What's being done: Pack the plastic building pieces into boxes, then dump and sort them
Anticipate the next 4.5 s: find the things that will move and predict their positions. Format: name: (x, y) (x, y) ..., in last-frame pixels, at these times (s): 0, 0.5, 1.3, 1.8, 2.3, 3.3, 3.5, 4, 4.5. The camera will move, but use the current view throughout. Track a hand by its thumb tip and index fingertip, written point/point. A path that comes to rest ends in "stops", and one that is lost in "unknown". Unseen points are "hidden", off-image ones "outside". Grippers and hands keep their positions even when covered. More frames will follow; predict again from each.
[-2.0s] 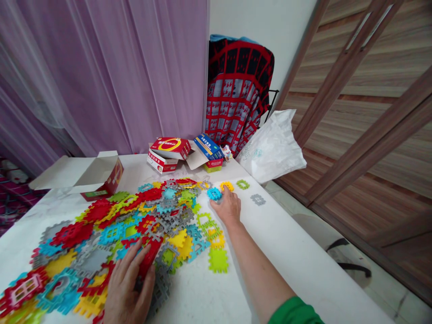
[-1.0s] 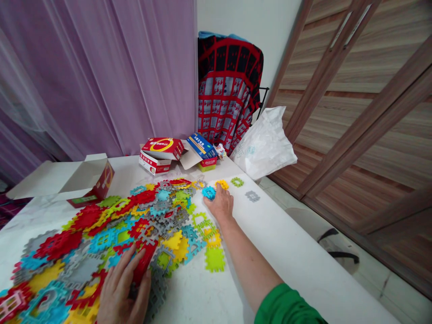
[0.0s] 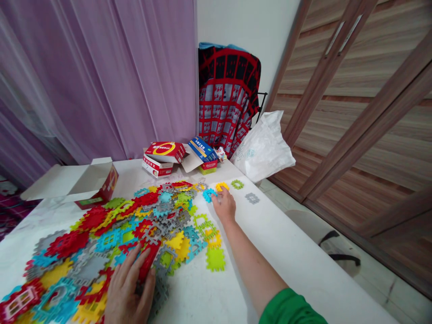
left hand: (149, 273)/(149, 251) (149, 269)/(150, 250) (136, 295)/(134, 273) (136, 300)/(132, 278) (144, 299)/(137, 274) (157, 303)/(145, 272) (161, 298)/(163, 270) stops
right hand: (214, 196)/(220, 188) (220, 213)/(213, 211) (224, 213)/(219, 210) (223, 218)/(217, 217) (226, 219)/(222, 216) (232, 218)/(225, 215) stops

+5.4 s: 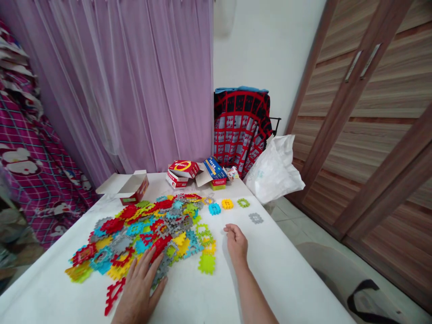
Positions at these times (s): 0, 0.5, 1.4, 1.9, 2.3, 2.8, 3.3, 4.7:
solid lime green square piece: hidden hidden hidden (190, 211) (190, 210) (209, 221) (228, 232) (236, 221)
left hand: (162, 277)/(164, 255) (161, 275)/(166, 258) (148, 268)/(155, 256) (136, 256)/(143, 247) stops
right hand: (230, 231)/(226, 228) (231, 233)/(226, 229) (226, 235)/(223, 232) (211, 221)/(208, 217) (196, 212)/(193, 213) (215, 217)/(214, 221) (229, 236)/(233, 231) (212, 243)/(209, 233)

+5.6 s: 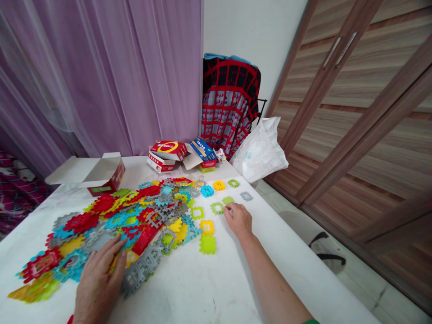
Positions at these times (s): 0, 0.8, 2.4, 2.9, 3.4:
right hand: (226, 208)/(226, 210) (218, 216)/(220, 204) (239, 187)/(226, 179) (238, 188)/(227, 179) (222, 216)/(212, 205)

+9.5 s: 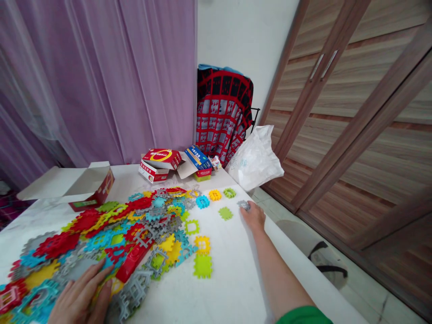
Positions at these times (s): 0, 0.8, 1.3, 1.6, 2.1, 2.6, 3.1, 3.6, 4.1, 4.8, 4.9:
small gray toothed piece: hidden hidden hidden (176, 228) (195, 221) (207, 232) (207, 231) (214, 225) stops
right hand: (243, 208)/(247, 202) (246, 216)/(243, 211) (196, 228)/(191, 221) (181, 231)/(174, 226) (199, 221)/(197, 217) (219, 226)/(216, 226) (213, 239)/(211, 224) (215, 233)/(216, 221) (216, 232)/(216, 222) (216, 232)/(214, 218) (214, 231)/(215, 217)

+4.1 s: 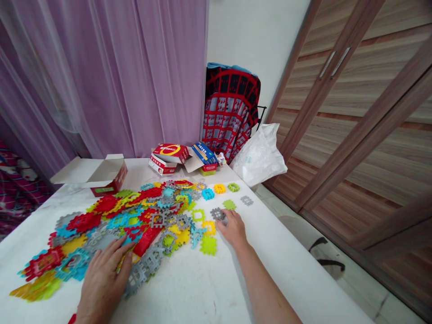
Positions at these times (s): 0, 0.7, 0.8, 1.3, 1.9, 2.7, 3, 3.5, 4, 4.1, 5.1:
right hand: (220, 221)/(220, 212) (220, 220)/(218, 209) (218, 220)/(219, 207) (217, 218)/(220, 206) (225, 217)/(218, 205) (222, 216)/(216, 205) (214, 215)/(220, 205) (214, 214)/(217, 203) (215, 212)/(214, 205) (213, 214)/(209, 208) (219, 212)/(212, 211)

